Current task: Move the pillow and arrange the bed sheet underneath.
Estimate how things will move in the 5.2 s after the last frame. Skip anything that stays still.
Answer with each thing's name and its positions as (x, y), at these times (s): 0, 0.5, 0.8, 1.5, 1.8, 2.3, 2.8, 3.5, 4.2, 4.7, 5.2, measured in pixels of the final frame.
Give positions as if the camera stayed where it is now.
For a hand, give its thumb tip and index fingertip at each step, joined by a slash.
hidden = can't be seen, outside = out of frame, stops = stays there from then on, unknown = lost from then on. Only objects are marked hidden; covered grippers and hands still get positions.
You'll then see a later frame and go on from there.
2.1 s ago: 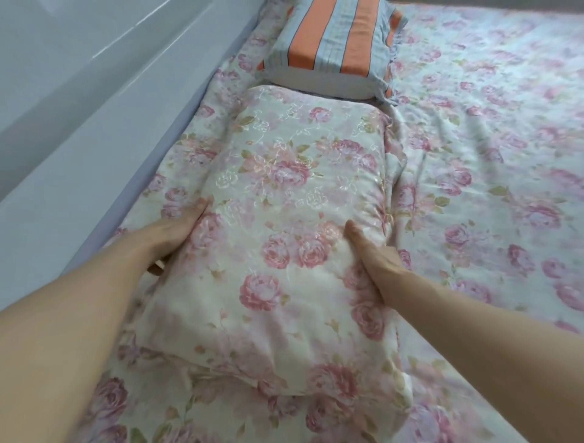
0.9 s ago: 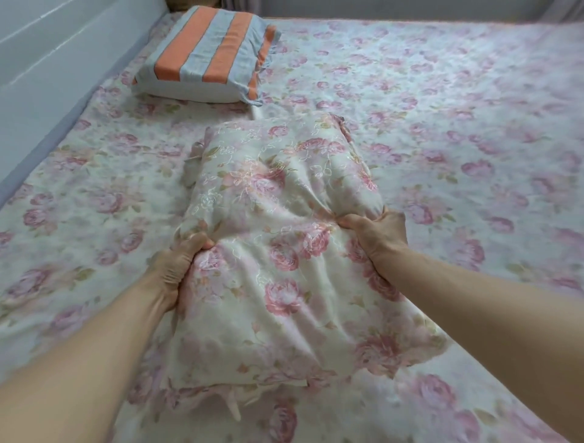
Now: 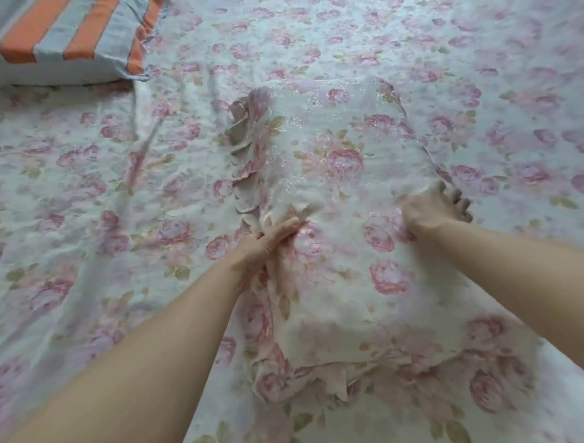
floral ruffled pillow: (365, 224) (283, 136) stops
floral bed sheet with orange piping: (192, 174) (163, 224) (120, 238) (85, 228) (104, 220) (100, 178) (81, 166) (80, 174) (74, 196) (65, 194) (46, 198)
left hand: (297, 218)/(291, 230) (173, 252)/(156, 233) (117, 221)/(94, 219) (94, 216)/(92, 232) (83, 193)/(66, 176) (70, 158)/(53, 141) (70, 159)/(61, 149) (55, 163)/(55, 172) (51, 159)/(55, 163) (53, 160)/(47, 167) (34, 191)/(31, 186)
right hand: (413, 199)/(438, 186) (200, 252)/(205, 230) (138, 255)/(149, 224) (115, 201)/(135, 190) (116, 179)/(109, 160) (104, 126)/(119, 125) (65, 127)/(82, 131) (55, 138)/(58, 143) (56, 170)/(60, 168) (30, 204)/(33, 206) (25, 210)/(36, 214)

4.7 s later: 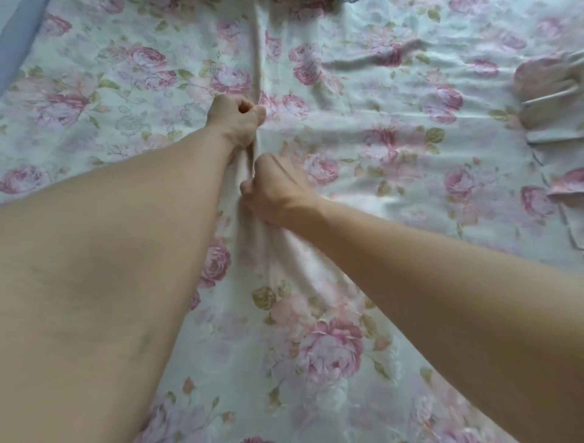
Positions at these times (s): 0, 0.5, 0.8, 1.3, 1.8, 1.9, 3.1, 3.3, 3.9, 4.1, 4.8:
floral bed sheet with orange piping: (310, 174) (297, 178) (284, 215) (267, 264) (257, 288) (254, 298) outside outside outside outside outside
left hand: (263, 109)/(261, 119) (250, 158)/(245, 148) (263, 258)/(228, 252) (224, 274)/(213, 279) (216, 329)/(201, 340) (212, 337)/(197, 336) outside outside outside outside outside
right hand: (254, 181)/(261, 186) (247, 189)/(250, 195) (252, 243)/(277, 261) (259, 249)/(261, 265) (245, 321)/(251, 318) (237, 342)/(236, 338) outside outside outside outside outside

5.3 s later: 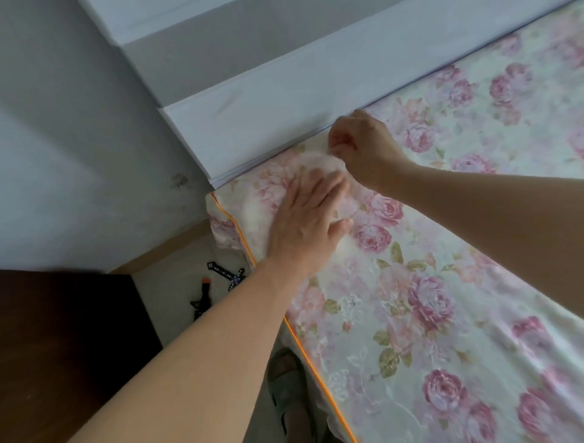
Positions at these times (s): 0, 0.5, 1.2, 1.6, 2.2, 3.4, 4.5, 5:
floral bed sheet with orange piping: (438, 247) (453, 238) (514, 274) (520, 266) outside outside outside outside
left hand: (350, 215)/(346, 176) (348, 206)/(316, 154) (495, 233)/(476, 194) (496, 219)/(482, 168) outside outside outside outside/(583, 29)
right hand: (339, 145)/(332, 145) (533, 198)/(583, 202) (451, 121)/(423, 140) outside (566, 207)/outside outside outside outside

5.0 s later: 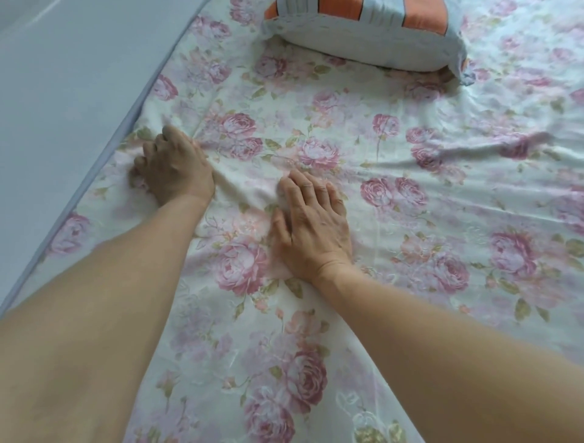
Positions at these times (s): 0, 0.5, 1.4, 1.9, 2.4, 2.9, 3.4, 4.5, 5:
floral bed sheet with orange piping: (338, 228) (324, 230) (300, 248) (276, 255) (292, 274) (289, 332) (262, 395) outside outside
left hand: (188, 141)/(171, 138) (244, 163)/(229, 131) (199, 215)/(182, 177) (131, 225)/(124, 197) (125, 231)/(127, 223) (102, 356)/(111, 293) outside outside outside
right hand: (278, 206)/(284, 175) (271, 208)/(274, 174) (270, 211)/(272, 174) (166, 166)/(168, 139) (207, 210)/(217, 172) (66, 418)/(54, 346) (238, 333)/(233, 280) outside unknown

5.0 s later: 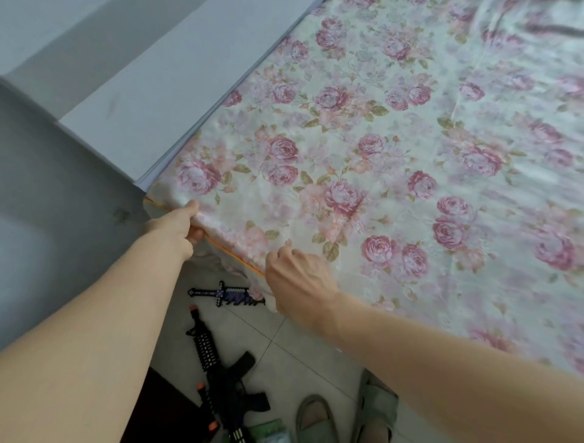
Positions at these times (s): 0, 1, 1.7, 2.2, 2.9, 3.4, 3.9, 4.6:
floral bed sheet with orange piping: (401, 169) (434, 185) (466, 212) (509, 221) outside stops
left hand: (197, 198)/(190, 210) (266, 244)/(230, 252) (339, 318)/(336, 327) (538, 324)/(528, 308) outside outside outside outside
right hand: (290, 273)/(278, 274) (352, 337)/(355, 317) (450, 389)/(450, 392) outside outside outside outside outside

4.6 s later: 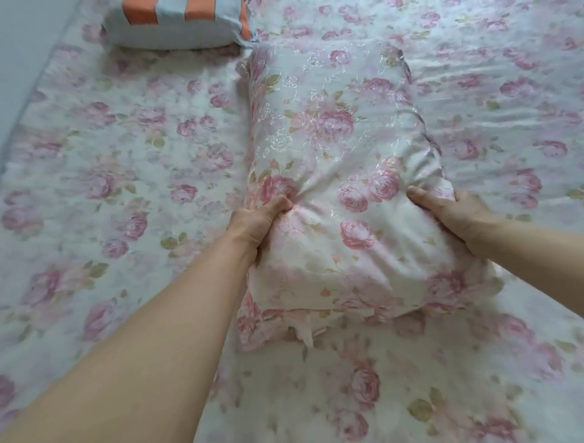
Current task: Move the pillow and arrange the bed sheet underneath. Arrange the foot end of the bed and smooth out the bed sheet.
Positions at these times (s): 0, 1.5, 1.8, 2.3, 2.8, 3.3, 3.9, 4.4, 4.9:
floral ruffled pillow: (347, 183) (133, 140) stops
floral bed sheet with orange piping: (182, 201) (267, 234) (331, 252) (420, 315) (449, 371) (535, 442) outside outside outside
left hand: (292, 204)/(281, 213) (233, 202)/(225, 170) (311, 294)/(301, 254) (394, 387)/(370, 337) outside outside outside outside outside
right hand: (409, 186)/(420, 194) (262, 229)/(261, 201) (317, 287)/(310, 250) (394, 382)/(387, 344) outside outside outside outside outside

